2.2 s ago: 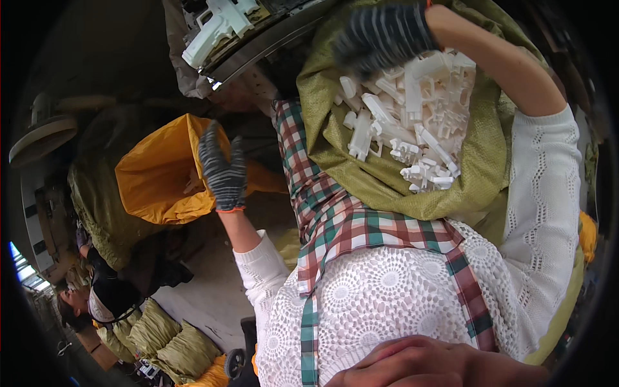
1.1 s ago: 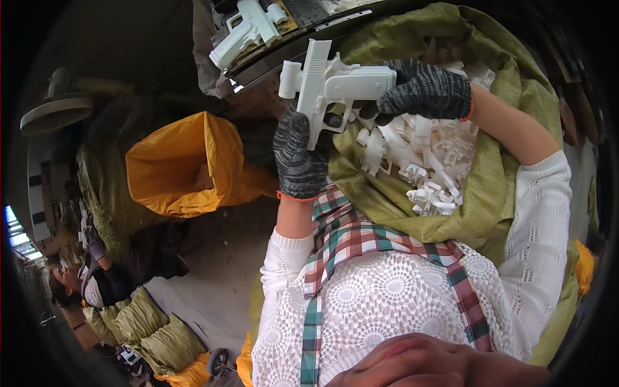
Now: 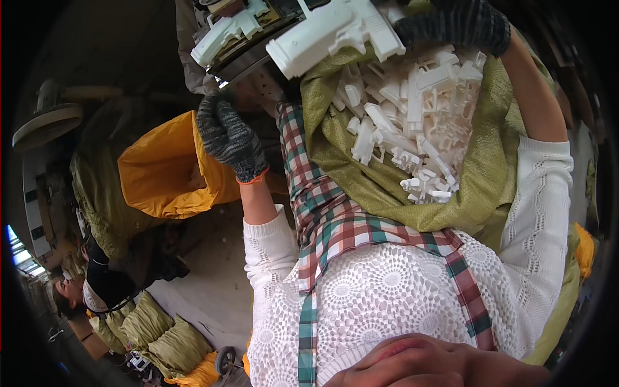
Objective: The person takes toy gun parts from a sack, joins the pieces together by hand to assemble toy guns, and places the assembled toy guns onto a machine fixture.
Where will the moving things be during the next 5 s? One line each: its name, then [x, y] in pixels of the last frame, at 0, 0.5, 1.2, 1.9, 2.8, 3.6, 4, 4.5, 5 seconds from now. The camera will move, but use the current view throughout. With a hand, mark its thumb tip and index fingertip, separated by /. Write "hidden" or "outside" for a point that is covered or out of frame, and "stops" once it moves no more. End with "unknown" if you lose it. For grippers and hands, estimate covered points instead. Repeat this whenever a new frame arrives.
white toy gun: [340, 29] [313, 28] [232, 22] stops
white toy gun: hidden hidden hidden hidden hidden hidden hidden [401, 77] [343, 79]
left hand: [225, 100]/[218, 88] [224, 50]/[204, 26] [236, 140]/[221, 122] [377, 107]/[359, 82] [322, 90]/[341, 67] [311, 103]/[313, 90] [349, 123]/[348, 102] [340, 94]/[324, 70] [299, 96]/[303, 85]
right hand: [400, 40]/[381, 3] [368, 39]/[347, 4] [350, 58]/[350, 56] [364, 62]/[362, 58] [404, 93]/[387, 55] outside [399, 78]/[385, 71] [408, 56]/[402, 49] [408, 42]/[393, 14]

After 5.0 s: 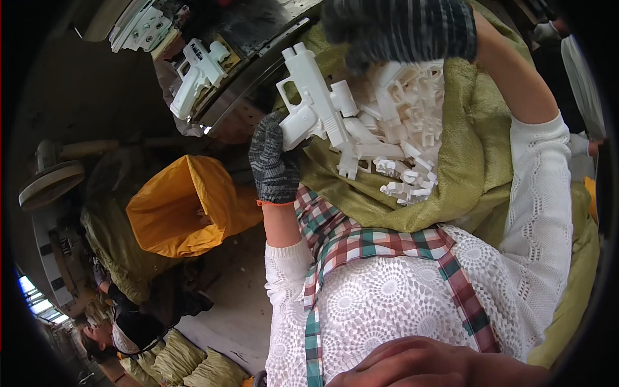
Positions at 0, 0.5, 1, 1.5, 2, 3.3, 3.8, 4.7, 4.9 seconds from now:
white toy gun: [198, 74] [198, 74] [172, 140] hidden hidden hidden hidden hidden hidden
white toy gun: [313, 103] [295, 73] [217, 68] [200, 75] [200, 75] [200, 75] [200, 75] [200, 75] [207, 71]
white toy gun: hidden hidden hidden hidden hidden [377, 104] [340, 35] [296, 68] [270, 64]
left hand: [275, 129]/[278, 117] [194, 116]/[168, 112] [190, 163]/[160, 163] [268, 175]/[260, 156] [313, 144]/[294, 120] [321, 131]/[299, 113] [322, 129]/[300, 109] [210, 117]/[178, 111] [214, 92]/[177, 82]
right hand: [356, 55]/[336, 31] [346, 71]/[317, 35] [253, 58]/[223, 42] [342, 115]/[327, 116] [344, 92]/[334, 92] [389, 69]/[370, 50] [368, 36]/[366, 24] [356, 54]/[324, 28] [331, 53]/[305, 25]

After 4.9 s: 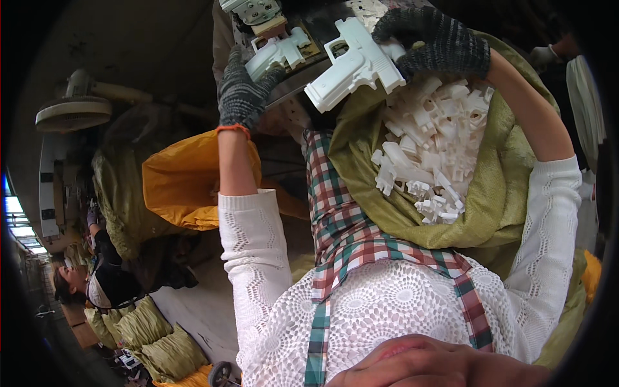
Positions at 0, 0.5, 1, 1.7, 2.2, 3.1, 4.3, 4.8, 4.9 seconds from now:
white toy gun: [277, 53] [196, 145] hidden hidden hidden hidden hidden hidden hidden
white toy gun: [355, 64] [284, 50] [271, 55] [271, 55] [271, 55] [271, 55] [276, 46] [259, 86] [210, 135]
white toy gun: hidden hidden [384, 168] [378, 163] [366, 152] [364, 157] [326, 53] [307, 50] [280, 48]
left hand: [277, 75]/[242, 54] [211, 165]/[176, 163] [354, 181]/[347, 145] [351, 176]/[351, 164] [320, 164]/[313, 153] [315, 158]/[304, 134] [262, 75]/[252, 48] [247, 127]/[240, 101] [216, 169]/[195, 158]
right hand: [403, 73]/[385, 41] [319, 48]/[293, 34] [426, 137]/[397, 130] [426, 125]/[402, 99] [442, 80]/[428, 69] outside [369, 64]/[352, 32] [342, 54]/[318, 29] [308, 45]/[290, 26]

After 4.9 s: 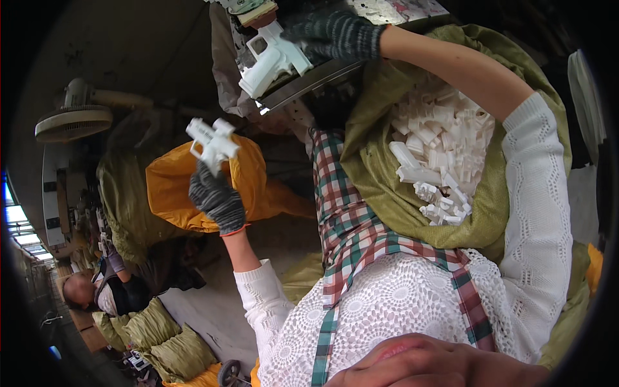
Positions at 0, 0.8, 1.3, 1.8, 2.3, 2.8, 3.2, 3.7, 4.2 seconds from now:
white toy gun: hidden [393, 102] [376, 130] [368, 168] [396, 110] [390, 116] [392, 109] [413, 105] [393, 93]
white toy gun: [412, 168] [412, 168] [412, 168] [412, 168] [412, 168] [409, 171] [374, 160] [383, 159] [383, 159]
left hand: [221, 176]/[200, 166] [348, 177]/[348, 157] [335, 134]/[336, 118] [328, 140]/[341, 128] [352, 151]/[353, 137] [393, 184]/[397, 162] [356, 163]/[358, 151] [348, 162]/[346, 151] [275, 97]/[238, 86]
right hand: [303, 50]/[284, 32] [426, 119]/[405, 97] [411, 145]/[395, 120] [407, 160]/[379, 148] [432, 117]/[410, 84] [433, 118]/[409, 84] [437, 115]/[414, 79] [451, 109]/[433, 72] [437, 99]/[420, 65]

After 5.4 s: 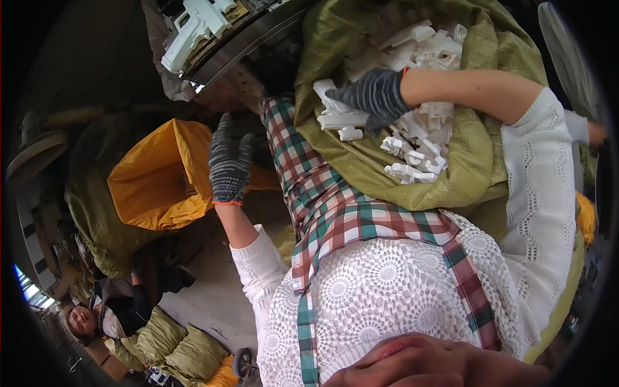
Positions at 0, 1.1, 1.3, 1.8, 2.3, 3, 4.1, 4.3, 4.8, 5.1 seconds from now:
white toy gun: [340, 114] [306, 106] [289, 75] [231, 31] [198, 27] [187, 34] stops
white toy gun: hidden hidden hidden hidden hidden hidden [445, 7] outside hidden hidden
white toy gun: hidden hidden hidden hidden hidden hidden [370, 90] [385, 86] [379, 88] [315, 80]
left hand: [244, 140]/[221, 123] [296, 132]/[271, 104] [269, 102]/[232, 82] [193, 70]/[168, 47] [185, 175]/[158, 174] [333, 132]/[329, 112] [358, 107]/[349, 80] [377, 104]/[378, 70] [375, 120]/[371, 82] [307, 67]/[302, 53]
right hand: [365, 125]/[327, 93] [345, 122]/[317, 91] [344, 78]/[320, 39] [305, 31]/outside [243, 5]/outside [364, 90]/[365, 75] outside outside unknown

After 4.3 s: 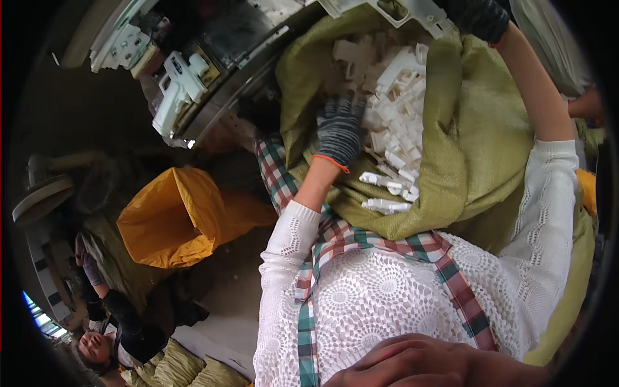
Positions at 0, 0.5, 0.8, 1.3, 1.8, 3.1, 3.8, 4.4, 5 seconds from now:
white toy gun: [368, 114] [362, 119] [301, 121] [292, 110] [219, 81] [190, 86] [190, 86] [190, 86] [178, 103]
white toy gun: hidden hidden hidden hidden hidden [338, 115] [315, 108] [310, 88] [236, 64]
left hand: [363, 132]/[361, 99] [362, 148]/[354, 113] [293, 109]/[287, 95] [266, 119]/[266, 111] [190, 125]/[166, 103] [341, 159]/[325, 123] [296, 146]/[272, 122] [229, 132]/[192, 126] [199, 130]/[167, 117]
right hand: outside outside [345, 25]/[324, 4] [331, 114]/[304, 92] [268, 63]/[239, 36] [361, 92]/[339, 82] [352, 115]/[329, 91] [354, 97]/[331, 63] [275, 60]/[243, 35]

